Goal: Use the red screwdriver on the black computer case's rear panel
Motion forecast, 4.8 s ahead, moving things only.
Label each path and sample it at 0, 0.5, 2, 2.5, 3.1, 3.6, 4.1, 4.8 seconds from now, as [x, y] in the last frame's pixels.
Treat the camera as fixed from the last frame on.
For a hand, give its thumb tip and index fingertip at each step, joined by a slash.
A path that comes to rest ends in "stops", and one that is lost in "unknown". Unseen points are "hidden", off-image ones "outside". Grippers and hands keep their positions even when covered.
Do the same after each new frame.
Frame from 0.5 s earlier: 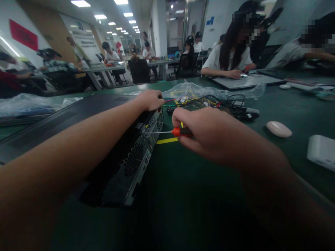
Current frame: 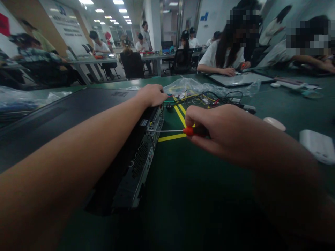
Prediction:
right hand: [192, 135]/[187, 128] [187, 135]/[192, 139] [191, 130]/[183, 127] [191, 128]/[180, 121] [187, 130]/[181, 123] [193, 125]/[181, 121] [194, 132]/[184, 133] [191, 129]/[188, 133]

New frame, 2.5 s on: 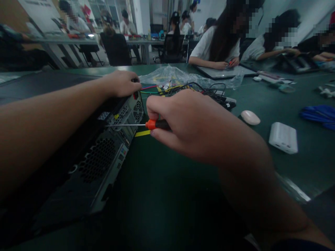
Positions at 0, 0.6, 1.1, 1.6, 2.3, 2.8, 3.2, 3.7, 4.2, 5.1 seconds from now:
right hand: [157, 120]/[149, 113] [151, 123]/[150, 115] [157, 117]/[148, 113] [156, 126]/[149, 126] [153, 122]/[155, 126] [148, 127]/[150, 123] [161, 116]/[149, 118] [157, 116]/[148, 116] [154, 119]/[150, 116] [156, 117]/[146, 114]

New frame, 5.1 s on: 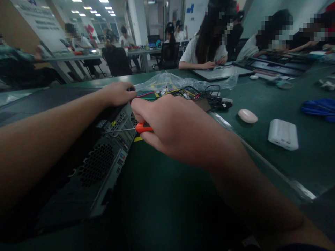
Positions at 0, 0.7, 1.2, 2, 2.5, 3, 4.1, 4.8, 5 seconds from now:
right hand: [146, 122]/[138, 119] [149, 122]/[139, 120] [149, 123]/[141, 121] [145, 126]/[149, 132] [148, 124]/[137, 116] [148, 123]/[138, 118] [141, 127]/[147, 131] [147, 123]/[141, 119] [146, 124]/[141, 119]

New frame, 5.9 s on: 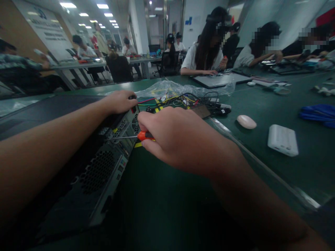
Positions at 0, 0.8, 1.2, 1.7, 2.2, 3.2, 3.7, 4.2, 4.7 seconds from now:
right hand: [148, 131]/[144, 130] [147, 131]/[147, 133] [144, 134]/[151, 138] [147, 136]/[141, 125] [148, 131]/[143, 129] [146, 129]/[142, 133] [150, 129]/[141, 127] [150, 129]/[143, 128] [149, 130]/[142, 130]

